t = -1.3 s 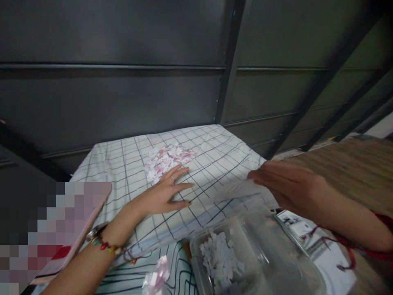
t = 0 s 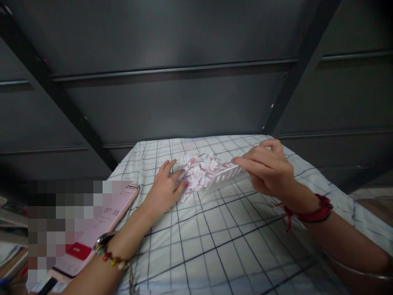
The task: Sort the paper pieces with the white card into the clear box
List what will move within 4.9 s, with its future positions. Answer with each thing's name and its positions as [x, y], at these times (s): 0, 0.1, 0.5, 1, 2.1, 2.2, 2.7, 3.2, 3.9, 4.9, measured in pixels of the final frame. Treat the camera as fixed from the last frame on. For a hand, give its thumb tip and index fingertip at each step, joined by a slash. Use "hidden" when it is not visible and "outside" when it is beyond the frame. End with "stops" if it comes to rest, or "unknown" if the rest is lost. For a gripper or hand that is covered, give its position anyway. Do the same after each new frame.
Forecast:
right hand: [249, 164]/[231, 164] [249, 165]/[229, 165] [246, 165]/[229, 168] [247, 167]/[229, 171] [242, 168]/[228, 173] [243, 169]/[229, 174] [243, 169]/[229, 174] [248, 168]/[233, 175] [243, 166]/[228, 172] [244, 168]/[230, 174]

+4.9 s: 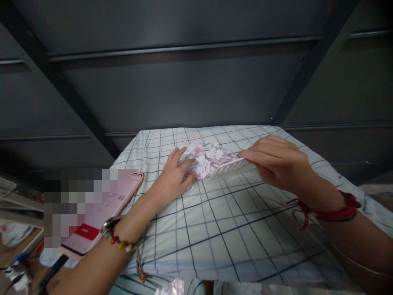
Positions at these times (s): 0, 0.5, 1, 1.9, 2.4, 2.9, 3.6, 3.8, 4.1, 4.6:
white slotted plastic card: [227, 170] [225, 172] [221, 175] [243, 171] [231, 174] [223, 185] [239, 217] [216, 236] [226, 236] outside
left hand: [193, 173]/[196, 163] [192, 171]/[195, 161] [191, 172]/[194, 162] [193, 174]/[195, 163] [193, 174]/[196, 163] [193, 174]/[196, 163] [177, 227]/[177, 196] [157, 268]/[159, 218] [144, 280]/[147, 228] [139, 279]/[144, 231]
right hand: [255, 156]/[239, 161] [249, 160]/[236, 166] [248, 163]/[236, 169] [266, 154]/[252, 161] [259, 161]/[246, 169] [249, 169]/[235, 175] [290, 228]/[261, 221] [274, 241]/[244, 232] [276, 250]/[250, 246] unknown

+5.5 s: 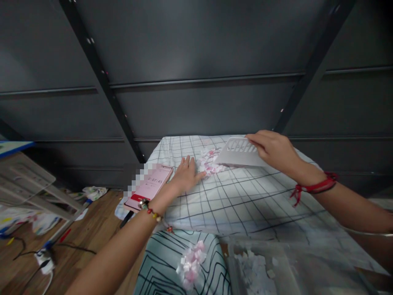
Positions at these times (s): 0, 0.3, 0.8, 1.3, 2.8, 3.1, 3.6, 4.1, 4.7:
white slotted plastic card: [242, 153] [236, 149] [238, 153] [249, 150] [230, 161] [227, 164] [232, 164] [234, 156] [220, 164]
pile of white and pink paper pieces: [212, 162] [212, 162] [215, 159] stops
left hand: [206, 172]/[194, 159] [209, 155]/[198, 148] [208, 159]/[199, 150] [216, 167]/[209, 152] [201, 159]/[195, 151] stops
right hand: [254, 142]/[244, 142] [251, 140]/[240, 138] [258, 145]/[243, 143] [266, 141]/[252, 141] [246, 155]/[237, 160] [243, 158]/[236, 162] [251, 154]/[241, 157] [254, 151]/[242, 152] [237, 160]/[231, 162]

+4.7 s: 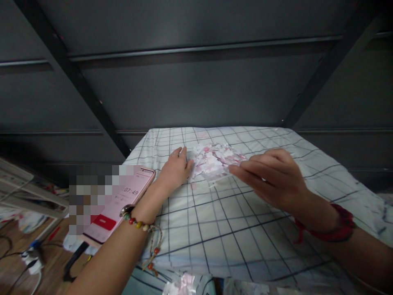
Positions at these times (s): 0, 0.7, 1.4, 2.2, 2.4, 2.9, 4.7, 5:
white slotted plastic card: [216, 176] [239, 163] [223, 173] [231, 177] [238, 168] [226, 178] [212, 185] [217, 186]
right hand: [242, 171]/[233, 174] [270, 157]/[251, 161] [249, 168]/[236, 170] [260, 168]/[247, 174] [271, 156]/[252, 163] [255, 168]/[243, 173] [244, 182]/[229, 183] [246, 181]/[232, 181]

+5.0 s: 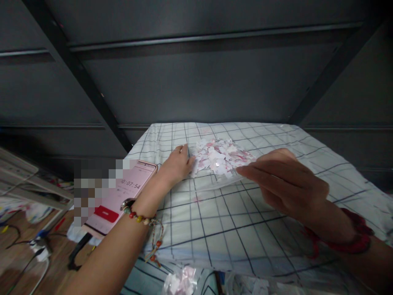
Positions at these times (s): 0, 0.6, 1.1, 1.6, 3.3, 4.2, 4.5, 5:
white slotted plastic card: [221, 181] [229, 181] [234, 188] [217, 206] [250, 158] [249, 153] [251, 155] [254, 161]
left hand: [193, 157]/[187, 146] [191, 163]/[185, 157] [193, 165]/[187, 169] [170, 221]/[172, 198] [195, 156]/[191, 147] [198, 153]/[191, 145] [205, 158]/[200, 147] [208, 161]/[203, 148]
right hand: [251, 177]/[237, 176] [270, 175]/[249, 175] [272, 183]/[250, 183] [253, 210]/[253, 225] [278, 142]/[253, 139] [276, 138]/[255, 140] [275, 142]/[256, 144] [280, 143]/[262, 146]

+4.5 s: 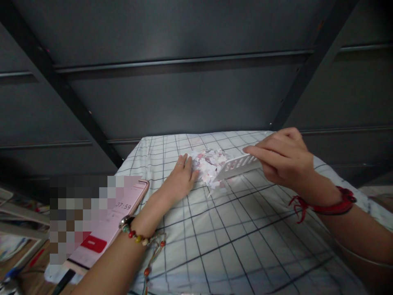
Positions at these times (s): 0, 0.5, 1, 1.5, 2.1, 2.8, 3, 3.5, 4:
white slotted plastic card: [238, 166] [242, 172] [246, 172] [258, 171] [254, 171] [252, 173] [252, 167] [256, 173] [257, 175]
left hand: [197, 171]/[192, 159] [200, 173]/[194, 160] [202, 174]/[195, 160] [203, 177]/[197, 160] stops
right hand: [258, 154]/[241, 156] [262, 155]/[246, 158] [265, 154]/[250, 158] [274, 149]/[261, 157] [270, 150]/[257, 157] [267, 151]/[253, 158] [270, 149]/[255, 156] [268, 151]/[256, 160] [269, 153]/[258, 161]

